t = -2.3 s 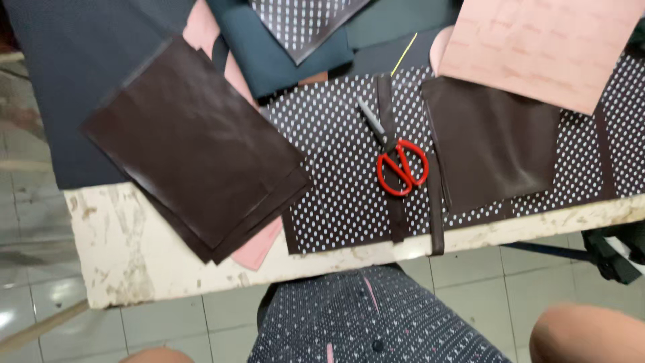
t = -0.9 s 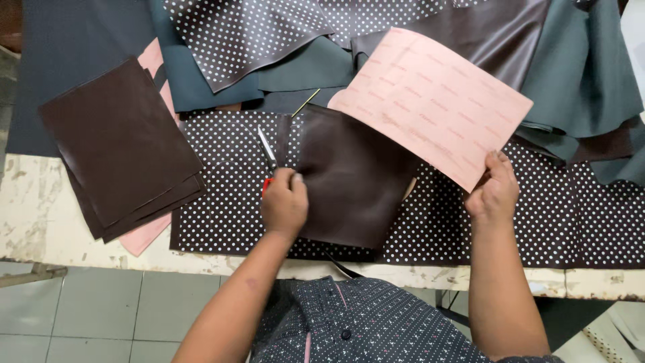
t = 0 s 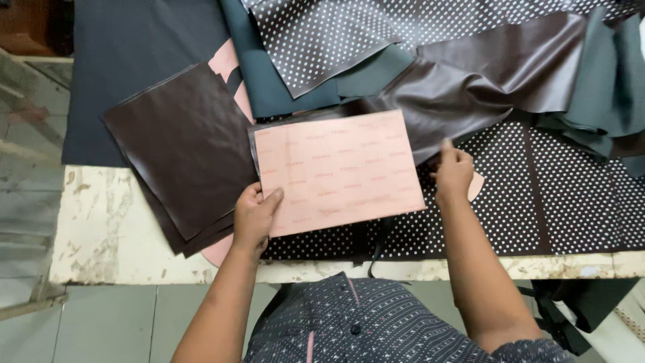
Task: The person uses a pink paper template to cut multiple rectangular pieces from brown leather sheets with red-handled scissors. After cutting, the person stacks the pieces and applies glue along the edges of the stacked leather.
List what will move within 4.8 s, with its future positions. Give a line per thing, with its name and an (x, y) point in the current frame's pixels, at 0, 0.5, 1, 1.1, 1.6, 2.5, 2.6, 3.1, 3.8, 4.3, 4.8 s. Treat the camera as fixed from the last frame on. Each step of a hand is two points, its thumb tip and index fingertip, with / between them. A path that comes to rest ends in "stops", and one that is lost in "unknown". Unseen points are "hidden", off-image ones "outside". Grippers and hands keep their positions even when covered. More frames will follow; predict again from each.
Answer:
pink paper template: (339, 171) (328, 101) (272, 49) (263, 39) (279, 80) (286, 171) (284, 174) (312, 171) (312, 171) (310, 172) (307, 174)
red-handled scissors: (363, 178) (363, 178) (363, 178) (363, 178) (363, 178) (393, 204) (427, 213) (461, 161) stops
large brown leather sheet: (443, 96) (492, 79) (449, 92) (445, 81) (436, 92) (422, 118) (421, 117) (423, 112) (410, 107) stops
left hand: (279, 189)/(275, 183) (255, 150)/(244, 134) (210, 60)/(211, 36) (199, 35)/(213, 12) (214, 102)/(209, 78) (247, 210)/(235, 196) (248, 213)/(233, 197) (260, 198)/(251, 191) (264, 196)/(241, 198) (260, 198)/(243, 202) (256, 203)/(242, 206)
right hand: (442, 133)/(440, 141) (558, 67)/(559, 60) (395, 144)/(393, 130) (389, 124)/(389, 113) (356, 89)/(363, 77) (407, 229)/(415, 212) (442, 239)/(449, 223) (461, 185)/(477, 175) (379, 162)/(396, 148) (384, 163)/(387, 157) (385, 169)/(385, 163)

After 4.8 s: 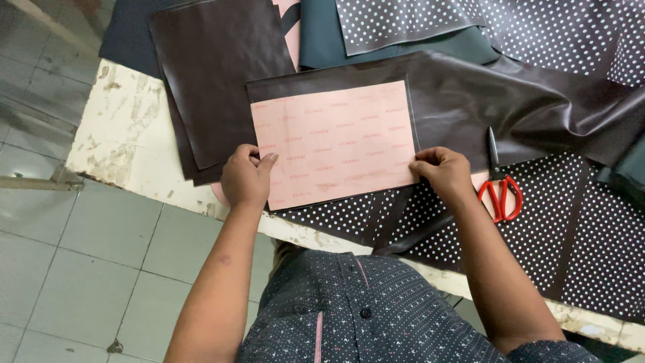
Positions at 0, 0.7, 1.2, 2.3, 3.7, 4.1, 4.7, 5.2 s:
pink paper template: (334, 144) (332, 143) (330, 145) (329, 147) (489, 181) (536, 235) (560, 234) (560, 234)
large brown leather sheet: (464, 109) (464, 109) (464, 109) (464, 109) (444, 105) (448, 117) stops
thin yellow marking pen: hidden hidden (438, 171) (415, 87) hidden hidden hidden (504, 235)
left hand: (275, 157)/(259, 156) (329, 177)/(331, 158) (348, 200)/(344, 164) (344, 201)/(340, 169) (290, 182)/(258, 159) (262, 183)/(231, 169) (251, 191)/(237, 189) (304, 203)/(303, 206)
right hand: (414, 163)/(416, 158) (409, 165)/(412, 158) (441, 165)/(430, 158) (413, 100)/(410, 96) (567, 234)/(564, 225) (584, 245)/(593, 239) (462, 211)/(478, 213) (458, 215)/(481, 195)

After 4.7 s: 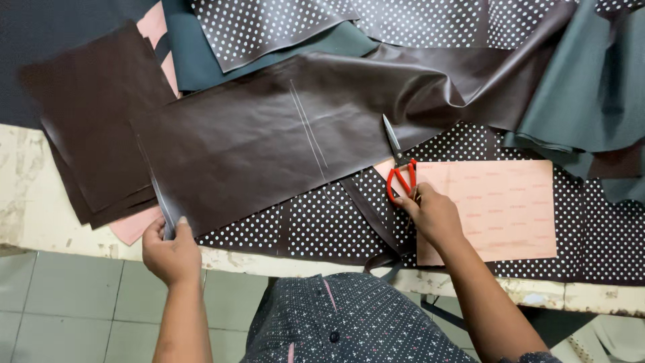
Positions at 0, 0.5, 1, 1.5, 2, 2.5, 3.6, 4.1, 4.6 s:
red-handled scissors: (400, 163) (401, 162) (397, 164) (389, 210) (361, 224) (354, 224) (332, 198) (328, 183) (323, 165)
left hand: (179, 220)/(166, 221) (233, 222)/(239, 225) (277, 182)/(292, 177) (312, 174)/(321, 177) (320, 179)/(325, 184) (322, 181)/(326, 188) (327, 190)/(328, 202) (327, 193)/(331, 202) (329, 198)/(332, 194)
right hand: (399, 200)/(417, 199) (393, 205)/(413, 180) (387, 151)/(405, 147) (394, 187)/(390, 194) (386, 227)/(365, 240) (360, 232)/(354, 242) (340, 206)/(340, 221) (337, 192)/(339, 208) (336, 173)/(337, 188)

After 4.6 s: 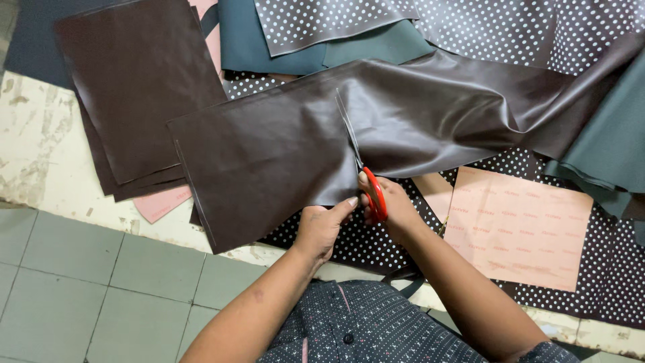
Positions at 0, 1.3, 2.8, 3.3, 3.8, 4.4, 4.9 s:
red-handled scissors: (365, 171) (357, 128) (397, 175) (322, 265) (287, 248) (284, 250) (279, 240)
large brown leather sheet: (403, 119) (411, 116) (400, 152) stops
rectangular brown leather piece: hidden hidden (367, 135) (369, 147) (360, 151) (354, 156) (344, 167)
left hand: (354, 201)/(357, 197) (350, 212)/(354, 217) (298, 160)/(283, 138) (293, 189)/(300, 188) (286, 197)/(289, 189) (281, 199)/(281, 179) (273, 219)/(279, 175)
right hand: (364, 176)/(362, 191) (355, 128)/(356, 144) (393, 199)/(400, 177) (318, 273)/(312, 269) (287, 252)/(274, 259) (277, 257)/(271, 267) (275, 245)/(268, 255)

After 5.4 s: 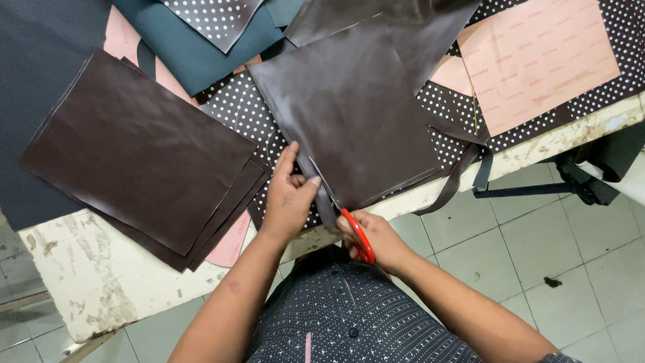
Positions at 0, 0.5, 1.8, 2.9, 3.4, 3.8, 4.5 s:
red-handled scissors: (342, 212) (337, 215) (325, 203) (312, 171) (366, 59) (350, 111) (302, 107)
rectangular brown leather piece: (348, 119) (345, 127) (347, 142) (353, 134) (354, 147) (354, 162) (163, 132)
thin leather trimming: (322, 202) (319, 203) (301, 192) (292, 192) (229, 313) hidden hidden
left hand: (316, 181)/(295, 143) (306, 177)/(282, 140) (290, 172)/(263, 142) (299, 203)/(276, 168) (298, 282)/(294, 273) (309, 217)/(271, 193) (187, 187)/(175, 181)
right hand: (341, 218)/(343, 231) (335, 223)/(342, 235) (322, 209)/(330, 221) (311, 182)/(323, 182) (361, 83)/(382, 51) (353, 148)/(341, 116) (303, 123)/(320, 102)

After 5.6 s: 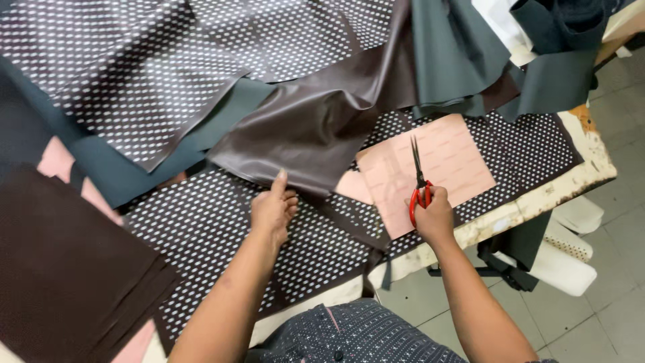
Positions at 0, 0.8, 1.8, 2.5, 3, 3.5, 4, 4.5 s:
red-handled scissors: (420, 186) (412, 133) hidden (458, 143) (477, 156) (475, 147) (445, 41) (512, 30)
large brown leather sheet: (307, 126) (343, 174) (354, 97) (346, 159) (314, 186) (313, 206) (334, 166) (344, 101)
left hand: (285, 170)/(292, 184) (330, 284)/(332, 299) (258, 235)/(262, 227) (209, 292)/(215, 290) (276, 330)/(279, 347) (296, 321)/(304, 341) (271, 195)/(251, 188) (203, 129)/(202, 120)
right hand: (404, 196)/(427, 187) (397, 139)/(417, 132) unknown

